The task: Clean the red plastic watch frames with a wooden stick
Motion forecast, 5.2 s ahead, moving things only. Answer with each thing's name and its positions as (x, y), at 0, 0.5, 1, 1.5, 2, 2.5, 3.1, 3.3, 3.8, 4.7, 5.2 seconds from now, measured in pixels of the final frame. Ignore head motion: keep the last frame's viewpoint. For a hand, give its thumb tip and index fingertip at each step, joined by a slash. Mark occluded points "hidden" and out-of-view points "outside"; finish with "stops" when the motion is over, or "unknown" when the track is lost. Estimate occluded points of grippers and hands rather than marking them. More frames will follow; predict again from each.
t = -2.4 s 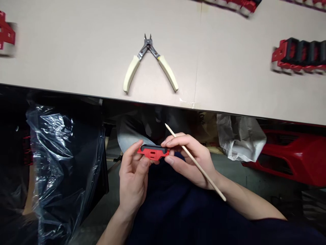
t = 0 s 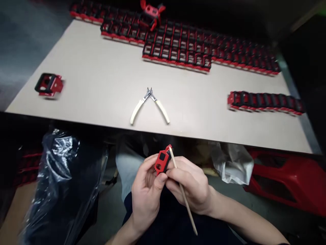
wooden stick: (183, 191) (182, 191) (174, 210) (199, 195) (200, 202) (199, 210) (198, 211) (198, 210) (182, 205) (187, 183) (190, 183)
red and black watch frame: (163, 161) (150, 179) (139, 178) (137, 179) (138, 181) (139, 180) (140, 179) (142, 178) (140, 177) (151, 178) (153, 178)
left hand: (165, 168)/(161, 156) (144, 183)/(146, 174) (142, 179)/(132, 163) (143, 182)/(129, 167) (146, 183)/(128, 171) (147, 183)/(131, 169) (147, 183)/(133, 167) (147, 182)/(134, 167) (146, 180)/(134, 169) (154, 183)/(143, 170) unknown
right hand: (168, 182)/(163, 187) (160, 186)/(164, 185) (162, 186)/(150, 180) (158, 188)/(156, 188) (156, 193)/(155, 191) (155, 192)/(150, 188) (156, 191)/(154, 191) (156, 191)/(151, 189) (161, 182)/(152, 182) (160, 182)/(163, 162) (163, 176)/(163, 168)

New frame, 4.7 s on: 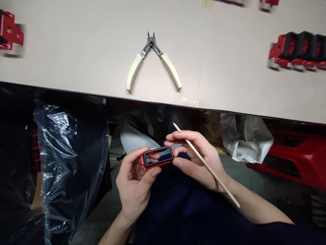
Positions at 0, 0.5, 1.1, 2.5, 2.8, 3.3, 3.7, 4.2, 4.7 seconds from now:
wooden stick: (206, 165) (211, 165) (211, 166) (270, 131) (190, 185) (200, 183) (187, 184) (233, 186) (232, 186)
red and black watch frame: (158, 157) (160, 157) (161, 161) (274, 42) stops
red and black watch frame: hidden hidden hidden (233, 61) (162, 149) (153, 158) (153, 152) (142, 153) (144, 155)
right hand: (170, 162)/(173, 139) (173, 155)/(173, 146) (172, 153)/(171, 152) (238, 81)/(220, 92) (167, 164)/(165, 170) (168, 162)/(172, 164) (167, 167)/(162, 171) (171, 166)/(161, 159) (167, 166)/(165, 166)

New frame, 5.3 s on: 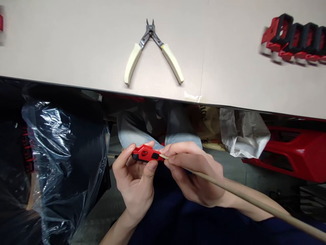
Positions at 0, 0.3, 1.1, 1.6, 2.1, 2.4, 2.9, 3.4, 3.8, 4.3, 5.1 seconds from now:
wooden stick: (239, 194) (237, 186) (237, 191) (241, 192) (233, 188) (245, 187) (246, 196) (241, 188) (221, 185) (186, 167) (199, 154)
red and black watch frame: (147, 154) (148, 152) (148, 152) (149, 152) (142, 151) (142, 152) (144, 152) (144, 151) (146, 151) (148, 147) (151, 153)
left hand: (157, 159)/(133, 146) (155, 158)/(136, 143) (154, 156)/(136, 142) (155, 156)/(137, 142) (151, 154)/(127, 145) (152, 155)/(127, 146) (154, 155)/(129, 147) (153, 155)/(131, 146) (153, 154)/(132, 144) (142, 151)/(137, 144) (156, 159)/(142, 144)
right hand: (170, 165)/(167, 164) (171, 164)/(170, 165) (170, 165)/(165, 167) (170, 159)/(165, 160) (170, 160)/(161, 151) (167, 162)/(164, 162) (167, 162)/(163, 165) (167, 161)/(164, 163) (168, 155)/(161, 156) (163, 152)/(161, 149) (164, 157)/(167, 136)

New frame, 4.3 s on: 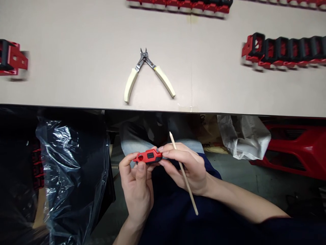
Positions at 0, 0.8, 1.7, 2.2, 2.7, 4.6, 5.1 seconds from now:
wooden stick: (183, 173) (195, 160) (192, 172) (196, 167) (196, 157) (244, 74) outside
red and black watch frame: (148, 157) (152, 162) (149, 160) (154, 160) (155, 162) (255, 38) (246, 49)
left hand: (143, 160)/(138, 155) (157, 167)/(143, 154) (145, 164)/(139, 147) (144, 166)/(136, 153) (141, 165)/(142, 157) unknown
right hand: (163, 160)/(160, 158) (163, 165)/(166, 145) (159, 172)/(160, 152) (166, 164)/(164, 152) (164, 157)/(165, 151) (242, 51)/(239, 47) outside

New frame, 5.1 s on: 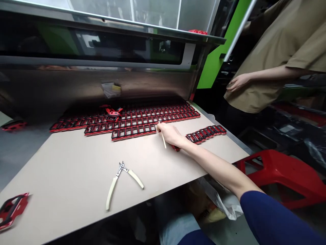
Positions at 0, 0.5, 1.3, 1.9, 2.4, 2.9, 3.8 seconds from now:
wooden stick: (162, 135) outside outside outside outside outside outside
right hand: (153, 131)/(155, 132) outside outside outside outside outside outside

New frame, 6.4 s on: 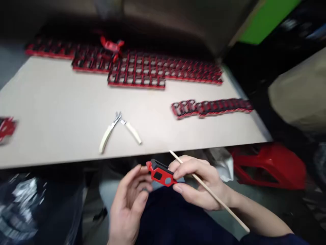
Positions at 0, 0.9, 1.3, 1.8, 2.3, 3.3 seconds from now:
wooden stick: (209, 191) (159, 231) (158, 233) (161, 227) (164, 208) (165, 205)
red and black watch frame: (162, 174) (123, 225) (123, 225) (128, 215) (129, 216) (131, 215)
left hand: (138, 195)/(136, 182) (123, 225)/(122, 204) (121, 225)/(123, 204) (131, 227)/(119, 206) (133, 224)/(121, 208) (116, 220)/(122, 210)
right hand: (177, 185)/(178, 181) (136, 227)/(136, 229) (137, 229)/(135, 230) (139, 223)/(139, 220) (141, 211)/(144, 196) (140, 203)/(143, 200)

